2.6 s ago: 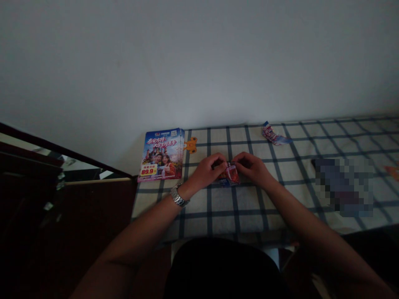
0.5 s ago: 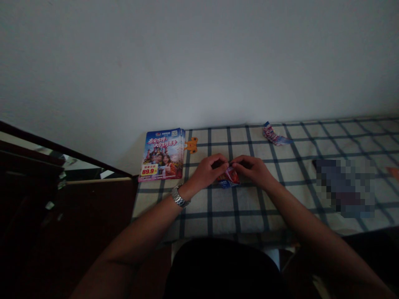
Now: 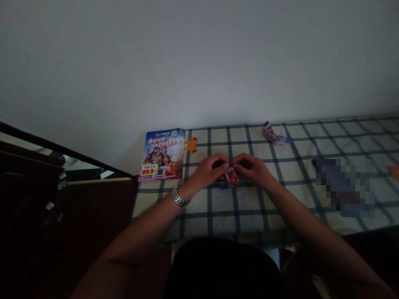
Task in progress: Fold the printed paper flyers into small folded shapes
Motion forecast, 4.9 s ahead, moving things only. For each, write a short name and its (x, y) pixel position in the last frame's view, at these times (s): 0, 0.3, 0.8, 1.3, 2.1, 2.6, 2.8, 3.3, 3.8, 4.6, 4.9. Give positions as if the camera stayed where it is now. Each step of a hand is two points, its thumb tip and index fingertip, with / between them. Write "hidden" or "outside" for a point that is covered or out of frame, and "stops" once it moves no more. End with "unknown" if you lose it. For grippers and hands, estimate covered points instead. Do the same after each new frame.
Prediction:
left hand: (231, 164)/(229, 167) (231, 165)/(229, 168) (231, 166)/(230, 169) (231, 165)/(229, 168) (229, 167)/(227, 169) (228, 164)/(226, 166) (229, 164)/(227, 166) (227, 161)/(224, 163) (230, 164)/(228, 163) (229, 162)/(227, 165) (224, 157)/(221, 160)
right hand: (233, 166)/(233, 165) (232, 167)/(233, 165) (232, 167)/(234, 167) (232, 165)/(232, 165) (230, 168)/(231, 169) (230, 168)/(230, 169) (231, 169)/(231, 170) (230, 170)/(230, 168) (233, 167)/(232, 168) (233, 166)/(232, 167) (238, 162)/(234, 156)

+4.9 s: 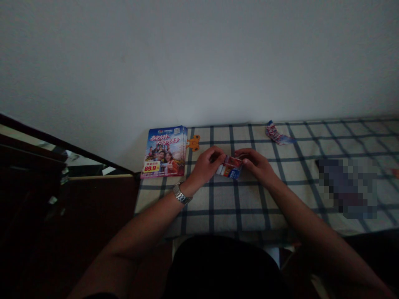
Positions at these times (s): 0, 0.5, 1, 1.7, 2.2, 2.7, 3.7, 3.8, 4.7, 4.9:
colorful partly folded paper flyer: (229, 168) (230, 164) (230, 163) (232, 162) (230, 167) (229, 166) (231, 159) (230, 159) (227, 163) (227, 163)
left hand: (227, 156)/(223, 158) (221, 156)/(223, 153) (227, 158)/(226, 155) (231, 159)/(228, 149) (231, 164)/(228, 160) (231, 162)/(229, 159) (230, 163)/(225, 146) (228, 161)/(225, 148) (229, 162)/(226, 157) (229, 164)/(227, 157)
right hand: (241, 160)/(236, 155) (238, 161)/(238, 150) (238, 161)/(238, 151) (238, 164)/(238, 161) (236, 167)/(238, 159) (236, 164)/(236, 163) (240, 157)/(241, 156) (238, 159)/(240, 154) (232, 163)/(231, 155) (233, 164)/(230, 155)

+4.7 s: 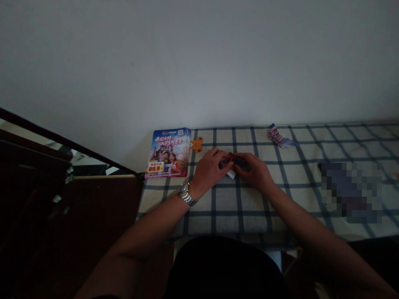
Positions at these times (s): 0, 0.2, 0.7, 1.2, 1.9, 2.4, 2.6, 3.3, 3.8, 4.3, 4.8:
left hand: (232, 163)/(229, 159) (232, 166)/(230, 159) (226, 161)/(227, 160) (225, 161)/(226, 161) (228, 164)/(229, 159) (228, 162)/(231, 157) (230, 163)/(232, 157) (225, 163)/(228, 160) (227, 162)/(232, 158) (240, 180)/(237, 170) (233, 168)/(233, 162)
right hand: (235, 165)/(234, 157) (235, 166)/(232, 157) (233, 166)/(229, 157) (233, 167)/(226, 161) (234, 167)/(229, 163) (236, 164)/(236, 158) (237, 164)/(237, 161) (239, 162)/(239, 157) (242, 157)/(240, 155) (241, 159)/(241, 156) (239, 162)/(239, 156)

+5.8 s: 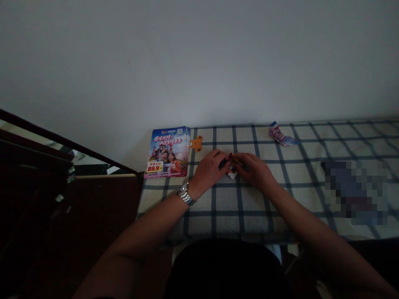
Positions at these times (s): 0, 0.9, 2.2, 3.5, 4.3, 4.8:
left hand: (229, 163)/(229, 162) (229, 164)/(229, 162) (231, 169)/(230, 160) (234, 174)/(235, 162) (229, 171)/(239, 163) (232, 175)/(237, 164)
right hand: (236, 166)/(231, 157) (234, 169)/(229, 165) (236, 165)/(234, 157) (241, 162)/(241, 162) (240, 162)/(236, 154) (239, 164)/(235, 157)

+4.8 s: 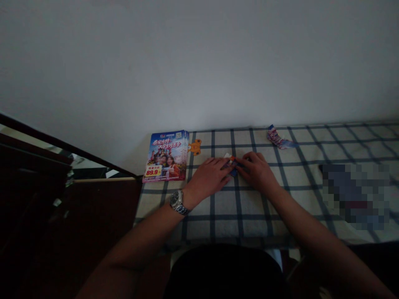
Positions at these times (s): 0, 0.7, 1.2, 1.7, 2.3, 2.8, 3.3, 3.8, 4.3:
left hand: (231, 178)/(236, 167) (230, 178)/(237, 167) (232, 177)/(234, 167) (232, 177)/(233, 168) (233, 174)/(233, 167) (227, 170)/(228, 168) (226, 167)/(224, 167) (225, 165)/(221, 167) (226, 164)/(223, 164)

